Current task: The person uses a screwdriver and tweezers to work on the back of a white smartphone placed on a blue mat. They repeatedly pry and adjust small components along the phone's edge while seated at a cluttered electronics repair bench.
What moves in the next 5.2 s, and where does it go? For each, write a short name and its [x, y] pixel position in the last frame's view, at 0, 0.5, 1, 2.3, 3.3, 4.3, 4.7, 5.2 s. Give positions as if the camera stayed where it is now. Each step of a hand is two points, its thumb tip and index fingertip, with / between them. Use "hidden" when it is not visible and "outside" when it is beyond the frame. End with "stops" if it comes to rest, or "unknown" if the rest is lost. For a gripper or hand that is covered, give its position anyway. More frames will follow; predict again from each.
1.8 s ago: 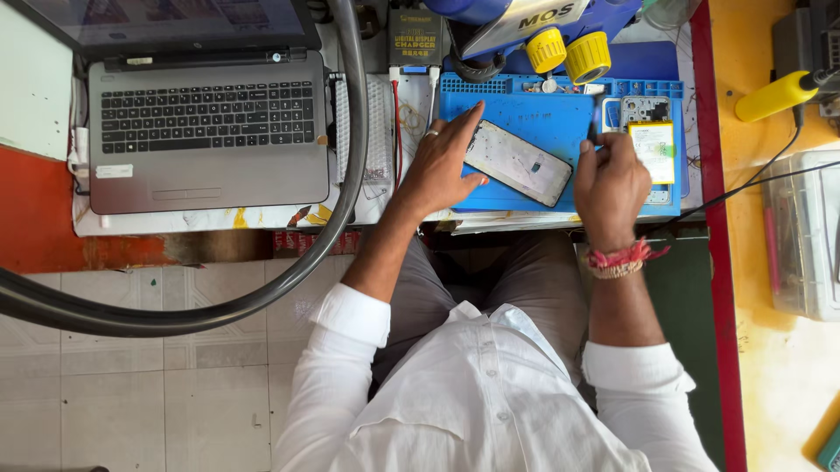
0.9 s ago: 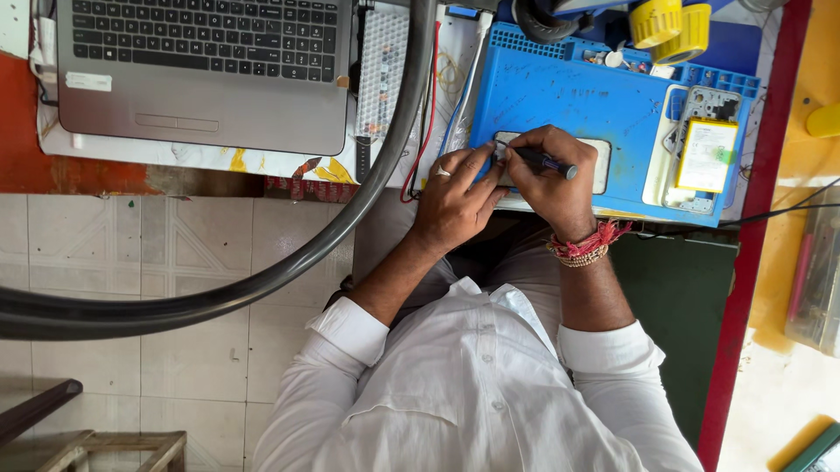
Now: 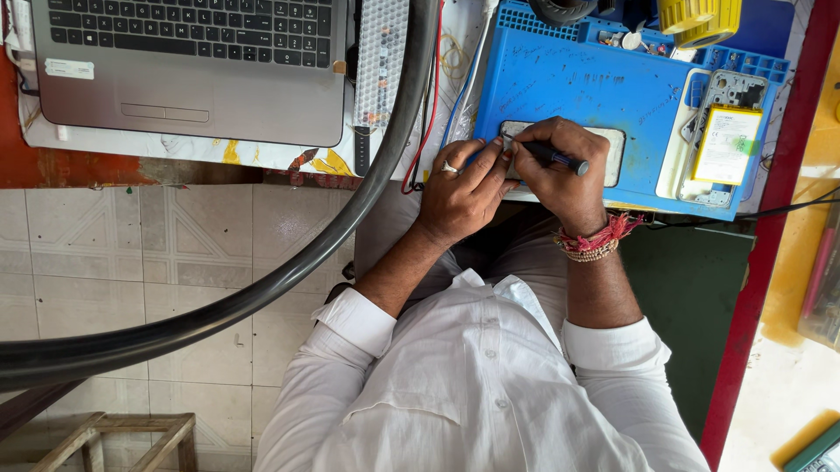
black and purple precision screwdriver: [549, 153] [549, 151] [555, 141] [539, 159] stops

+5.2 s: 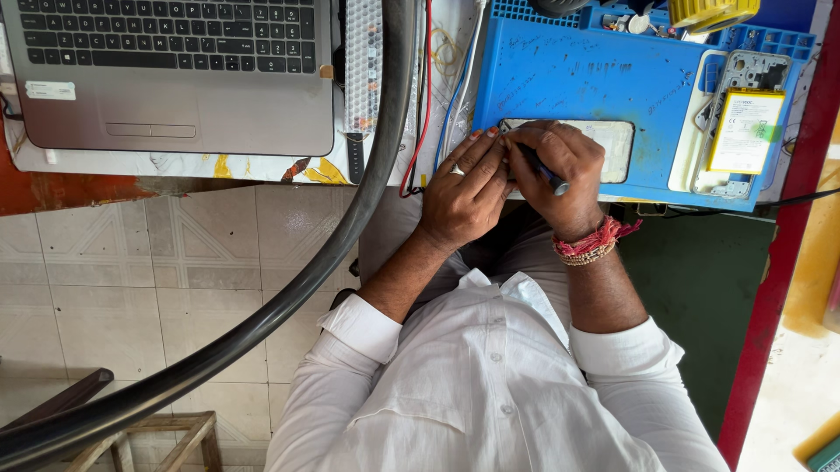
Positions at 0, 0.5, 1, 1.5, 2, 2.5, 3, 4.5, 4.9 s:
white smartphone frame: [567, 149] [563, 150] [564, 151] [563, 152] [563, 152] [562, 151] [564, 149] [581, 128] [597, 118]
black and purple precision screwdriver: [538, 165] [543, 167] [576, 166] [537, 132] [578, 135] [533, 120] [533, 110] [667, 206] [685, 214]
left hand: [514, 175]/[506, 159] [511, 175]/[507, 154] [517, 179]/[507, 156] [517, 180]/[506, 157] [518, 180]/[506, 155] [517, 179]/[505, 156] [518, 180]/[505, 156] [520, 138]/[524, 128] [534, 133]/[538, 132]
right hand: [512, 143]/[516, 132] [521, 142]/[525, 135] [553, 136]/[558, 139] [522, 122]/[516, 111] [574, 112]/[580, 117] [522, 115]/[520, 110] [516, 115]/[532, 106] [683, 187]/[675, 148] [696, 203]/[688, 168]

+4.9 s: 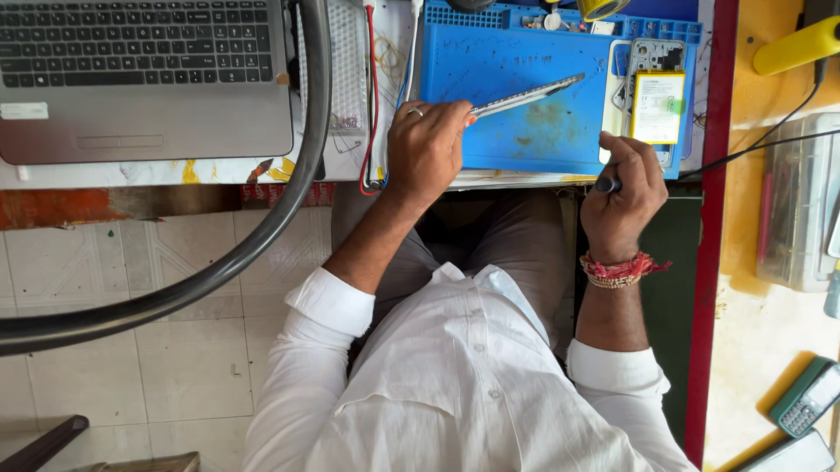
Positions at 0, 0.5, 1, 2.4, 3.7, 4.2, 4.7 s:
white smartphone frame: [518, 100] [500, 152] [490, 132] [454, 129] [458, 121] stops
black and purple precision screwdriver: [612, 180] [524, 182] [533, 136] [565, 154] [563, 129] stops
left hand: [467, 119]/[470, 118] [484, 200]/[479, 183] [478, 189]/[486, 173] [502, 156]/[500, 143] [505, 157]/[491, 150] stops
right hand: [620, 169]/[605, 137] [521, 170]/[534, 158] [529, 134]/[514, 116] [538, 149]/[547, 140] [532, 126]/[541, 128] stops

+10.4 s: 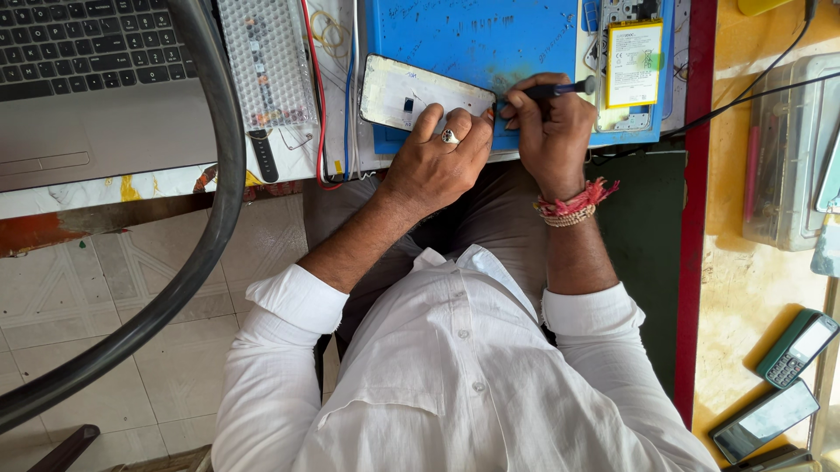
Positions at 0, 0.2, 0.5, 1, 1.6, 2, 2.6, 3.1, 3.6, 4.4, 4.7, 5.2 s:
black and purple precision screwdriver: [546, 90] [545, 93] [548, 91] [542, 88] [556, 119] [551, 115] [546, 119] [553, 121] [545, 125] [548, 125] [545, 126] [552, 125]
left hand: [481, 133]/[476, 123] [481, 135]/[478, 122] [483, 135]/[477, 122] [481, 134]/[476, 121] [483, 139]/[477, 125] [490, 141]/[472, 140] [486, 142]/[474, 137] [486, 142]/[481, 128] [494, 144]/[477, 145] [495, 146]/[479, 141] [493, 145]/[477, 144] [490, 145]/[478, 136]
right hand: [517, 87]/[517, 90] [514, 90]/[519, 95] [516, 88]/[520, 94] [512, 83]/[514, 90] [523, 108]/[531, 105] [517, 106]/[524, 104] [511, 106]/[523, 103] [517, 108]/[527, 108] [512, 106]/[527, 107] [513, 108]/[527, 109] [509, 108]/[524, 107] [516, 109]/[529, 107]

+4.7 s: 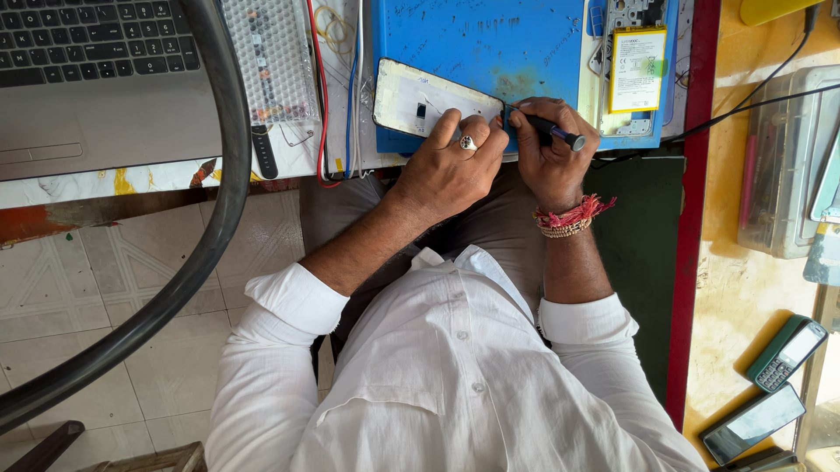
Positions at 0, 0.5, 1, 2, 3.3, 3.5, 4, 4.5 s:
white smartphone frame: [438, 108] [436, 104] [437, 105] [433, 102] [436, 89] [436, 90] [438, 89] [452, 116]
black and purple precision screwdriver: [547, 127] [555, 126] [548, 127] [557, 123] [522, 108] [502, 106] [521, 100] [527, 70]
left hand: [495, 144]/[479, 143] [492, 145]/[480, 135] [494, 145]/[480, 138] [487, 141]/[487, 123] [483, 134]/[477, 129] [481, 138]/[486, 121] [476, 140]/[490, 122] [473, 189]/[490, 149]
right hand: [512, 108]/[528, 107] [519, 109]/[533, 107] [515, 108]/[527, 108] [522, 109]/[531, 108] [510, 111]/[514, 98] [515, 104]/[518, 97] [531, 103]/[531, 85] [537, 100]/[539, 65]

